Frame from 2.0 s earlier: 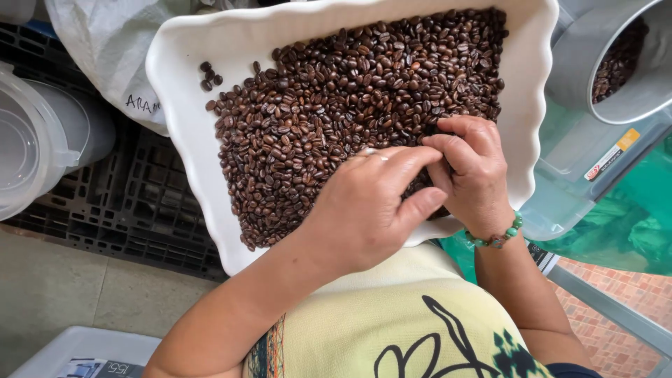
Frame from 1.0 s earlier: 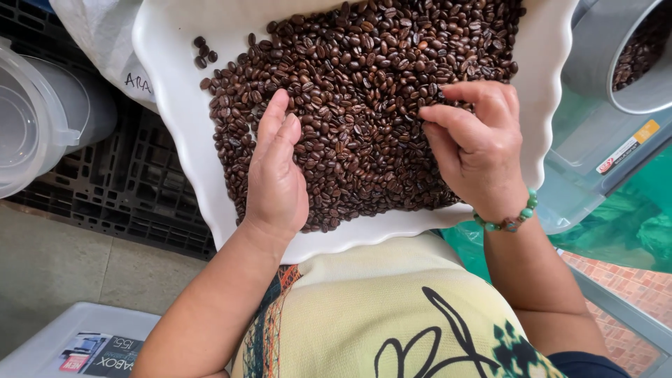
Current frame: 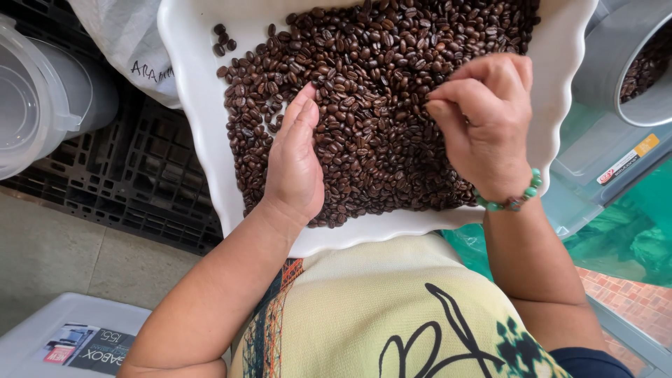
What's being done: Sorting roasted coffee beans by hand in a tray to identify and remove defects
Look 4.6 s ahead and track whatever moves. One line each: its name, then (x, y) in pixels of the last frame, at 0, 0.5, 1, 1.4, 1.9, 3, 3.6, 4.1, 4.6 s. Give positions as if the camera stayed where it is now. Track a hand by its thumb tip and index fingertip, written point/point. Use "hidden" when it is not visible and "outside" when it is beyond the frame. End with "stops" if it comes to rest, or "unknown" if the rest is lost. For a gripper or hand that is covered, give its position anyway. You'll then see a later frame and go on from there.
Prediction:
pile of roasted coffee beans: (373, 110) (395, 105) (388, 111) (391, 111) (419, 128) (415, 105) (389, 77) (393, 115) (400, 108)
white scalloped tray: (373, 110) (373, 110) (373, 110) (373, 110) (373, 110) (373, 110) (373, 110) (381, 105) (388, 101)
left hand: (310, 108)/(311, 87) (376, 101)/(357, 79) (338, 78)/(322, 29) outside/(345, 5) (430, 38)/(438, 44) (408, 102)/(379, 58) (465, 135)/(474, 94) unknown
right hand: (432, 88)/(435, 98) (472, 102)/(470, 101) (478, 98)/(475, 103) (481, 95)/(476, 95) (476, 92)/(469, 88) (478, 94)/(468, 92) (486, 91)/(479, 82) (344, 193)/(332, 184) (316, 196)/(314, 190)

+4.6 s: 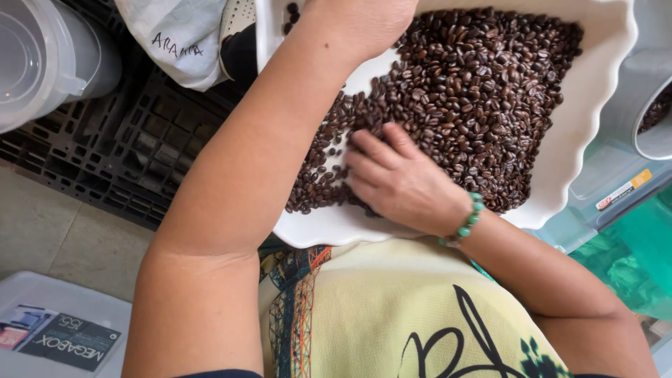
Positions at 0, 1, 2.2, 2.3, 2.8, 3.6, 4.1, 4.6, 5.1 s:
pile of roasted coffee beans: (457, 110) (462, 104) (431, 114) (427, 119) (427, 109) (433, 107) (440, 107) (449, 110) (457, 115)
right hand: (358, 186)/(355, 180) (299, 153)/(289, 141) (449, 119)/(448, 88) (445, 120)/(447, 88) (447, 117)/(448, 87) (450, 118)/(451, 88) (466, 113)/(467, 95) (493, 99)/(494, 80) (535, 90)/(560, 48)

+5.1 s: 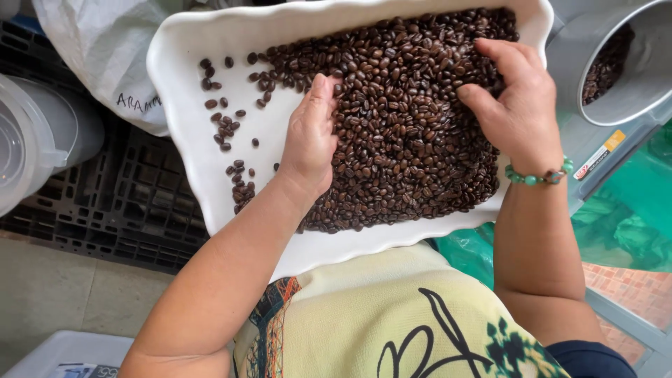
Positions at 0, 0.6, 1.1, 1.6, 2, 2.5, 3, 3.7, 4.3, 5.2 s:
pile of roasted coffee beans: (399, 126) (393, 122) (393, 128) (384, 126) (420, 102) (391, 133) (385, 128) (377, 127) (386, 129) (372, 129)
left hand: (317, 80)/(332, 78) (324, 74)/(326, 78) (314, 74)/(316, 85) (318, 69)/(325, 79) (322, 65)/(360, 70) (328, 72)/(345, 79) (327, 77)/(332, 72) (325, 64)/(364, 91) (314, 57)/(333, 74) (306, 60)/(328, 64)
right hand: (469, 87)/(482, 41) (410, 129)/(405, 67) (472, 58)/(484, 9) (422, 109)/(407, 53) (345, 175)/(350, 104) (449, 158)/(479, 99) (441, 160)/(463, 90) (391, 164)/(382, 81) (460, 104)/(468, 55) (407, 139)/(414, 75)

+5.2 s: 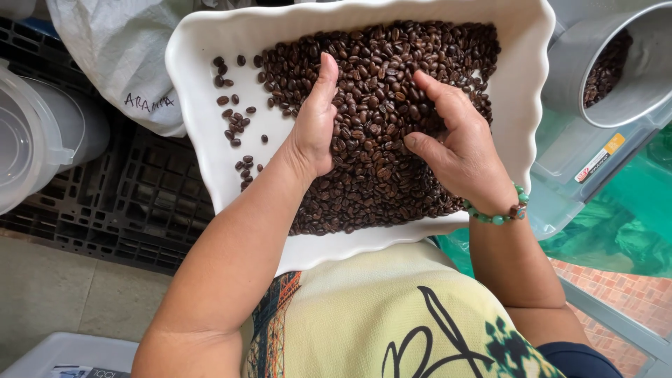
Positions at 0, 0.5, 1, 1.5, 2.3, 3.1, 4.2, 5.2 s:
pile of roasted coffee beans: (378, 126) (400, 101) (384, 124) (383, 124) (382, 110) (382, 120) (397, 116) (387, 122)
left hand: (317, 56)/(335, 64) (321, 48)/(388, 63) (320, 48)/(349, 53) (324, 47)/(384, 61) (314, 51)/(336, 54) (313, 49)/(333, 51) (371, 112)/(380, 64) (352, 77)/(357, 85)
right hand: (411, 137)/(420, 75) (351, 178)/(339, 124) (432, 104)/(424, 92) (423, 74)/(420, 58) (378, 158)/(371, 144) (433, 141)/(431, 133) (434, 161)/(391, 134) (421, 144)/(415, 98)

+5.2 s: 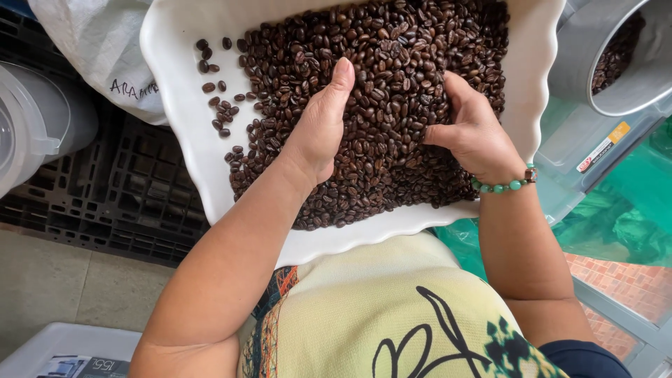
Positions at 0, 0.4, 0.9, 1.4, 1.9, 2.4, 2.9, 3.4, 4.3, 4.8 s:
pile of roasted coffee beans: (383, 110) (383, 106) (380, 110) (380, 109) (377, 112) (375, 110) (377, 113) (373, 115) (367, 114) (365, 119)
left hand: (345, 61)/(352, 70) (343, 60)/(352, 74) (327, 51)/(341, 57) (324, 47)/(335, 55) (323, 45)/(375, 50) (323, 51)/(345, 55) (353, 69)/(374, 80) (323, 51)/(334, 26) (325, 32)/(374, 55) (328, 35)/(369, 62)
right hand: (419, 134)/(413, 85) (412, 139)/(411, 99) (452, 141)/(449, 92) (450, 157)/(461, 98) (423, 143)/(425, 73) (421, 133)/(414, 107) (417, 123)/(413, 104) (428, 95)/(424, 87) (400, 114)/(384, 65) (397, 131)/(388, 113)

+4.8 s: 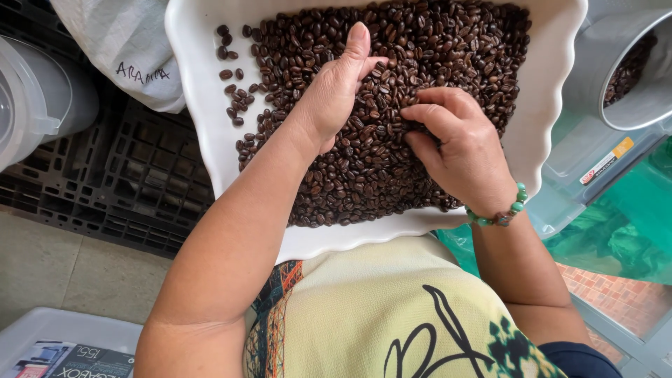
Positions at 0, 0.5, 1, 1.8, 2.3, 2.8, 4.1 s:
pile of roasted coffee beans: (383, 116) (386, 115) (389, 114) (380, 118) (396, 111) (392, 113) (388, 112)
left hand: (358, 27)/(389, 60) (360, 28)/(400, 66) (363, 30)/(400, 67) (364, 33)/(401, 67) (360, 33)/(379, 48) (355, 34)/(391, 65) (330, 20)/(356, 33)
right hand: (414, 130)/(407, 111) (420, 127)/(414, 114) (446, 118)/(430, 116) (391, 82)/(390, 76) (599, 60)/(591, 61) unknown

